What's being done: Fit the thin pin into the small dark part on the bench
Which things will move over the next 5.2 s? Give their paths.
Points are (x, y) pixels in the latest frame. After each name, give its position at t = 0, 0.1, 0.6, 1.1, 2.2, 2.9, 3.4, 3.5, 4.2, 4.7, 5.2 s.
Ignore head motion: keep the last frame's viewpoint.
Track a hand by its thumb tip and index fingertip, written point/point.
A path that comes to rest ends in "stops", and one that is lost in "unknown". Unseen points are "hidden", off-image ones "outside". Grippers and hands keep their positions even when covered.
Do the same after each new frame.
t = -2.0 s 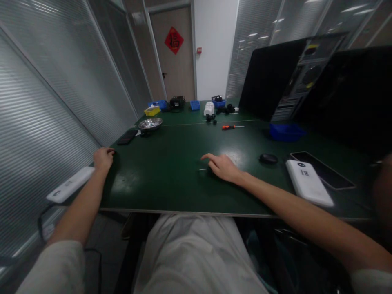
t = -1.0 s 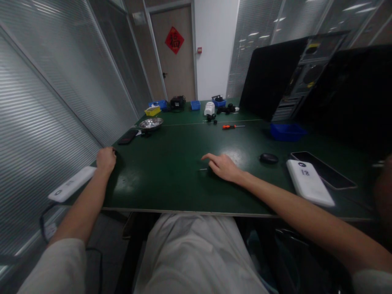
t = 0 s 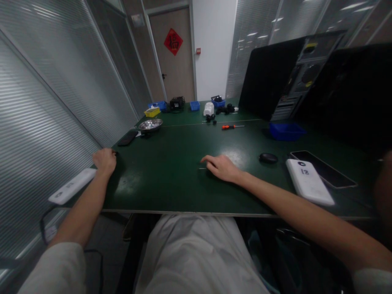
small dark part: (123, 150) (124, 149) (197, 167) (197, 167) (199, 168) (196, 168) (196, 169) (196, 169) (198, 164) (137, 150) (122, 151)
right hand: (208, 163)/(202, 162) (206, 164)/(202, 163) (205, 169)/(205, 168) (205, 169)/(206, 168) (202, 171)/(203, 169) (203, 169)/(204, 168) (203, 169)/(204, 168) (203, 169)/(204, 168) (204, 166)/(206, 165) stops

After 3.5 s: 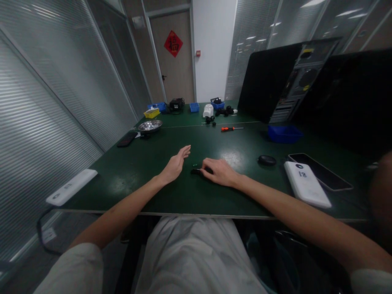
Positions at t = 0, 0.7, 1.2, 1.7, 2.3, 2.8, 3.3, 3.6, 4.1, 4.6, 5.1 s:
small dark part: (195, 171) (198, 166) (137, 151) (121, 153) (121, 153) (122, 152) (184, 161) (197, 168) stops
left hand: (185, 157)/(191, 146) (197, 169)/(198, 166) (138, 153)/(139, 149) (120, 153)/(121, 151) (120, 153)/(122, 152) (121, 155)/(120, 153) (181, 161)/(183, 160) (195, 169)/(196, 169) (195, 169)/(197, 166) (196, 170)/(200, 168) (198, 172)/(201, 171)

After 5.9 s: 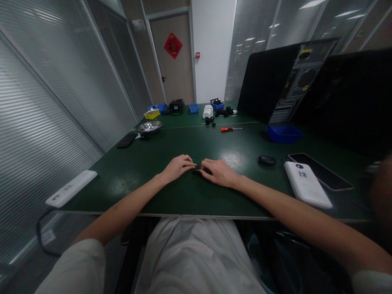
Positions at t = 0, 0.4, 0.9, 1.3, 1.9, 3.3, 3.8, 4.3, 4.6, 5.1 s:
small dark part: (196, 170) (198, 169) (186, 166) (115, 158) (113, 156) (121, 154) (197, 172) stops
left hand: (194, 168)/(197, 168) (196, 173)/(200, 165) (184, 167)/(190, 164) (115, 157)/(117, 155) (113, 157)/(113, 155) (124, 154)/(123, 155) (196, 175)/(195, 175) (194, 174)/(196, 171) stops

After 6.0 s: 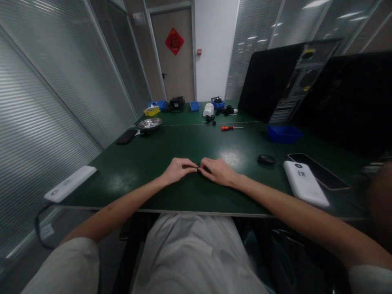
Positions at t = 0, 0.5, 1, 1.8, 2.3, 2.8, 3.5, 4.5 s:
small dark part: (198, 169) (196, 169) (198, 170) (128, 149) (111, 151) (111, 151) (110, 153) hidden
thin metal pin: (199, 169) (198, 169) (203, 160) stops
left hand: (197, 170)/(199, 169) (195, 165)/(196, 164) (195, 171)/(199, 167) (129, 149)/(130, 147) (111, 153)/(113, 150) (112, 153)/(111, 151) (111, 152)/(109, 152) unknown
right hand: (201, 171)/(202, 170) (201, 171)/(202, 170) (206, 162)/(208, 163) stops

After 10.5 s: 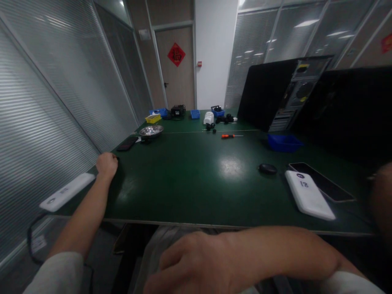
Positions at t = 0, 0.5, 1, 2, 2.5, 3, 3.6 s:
small dark part: (117, 159) (120, 159) (194, 177) (199, 177) (198, 180) (199, 180) (196, 176)
left hand: (116, 158)/(115, 158) (120, 159)/(119, 158) (191, 177)/(191, 177) (196, 178)/(198, 176) (198, 182)/(200, 180) (198, 180)/(199, 179) (195, 174)/(200, 173)

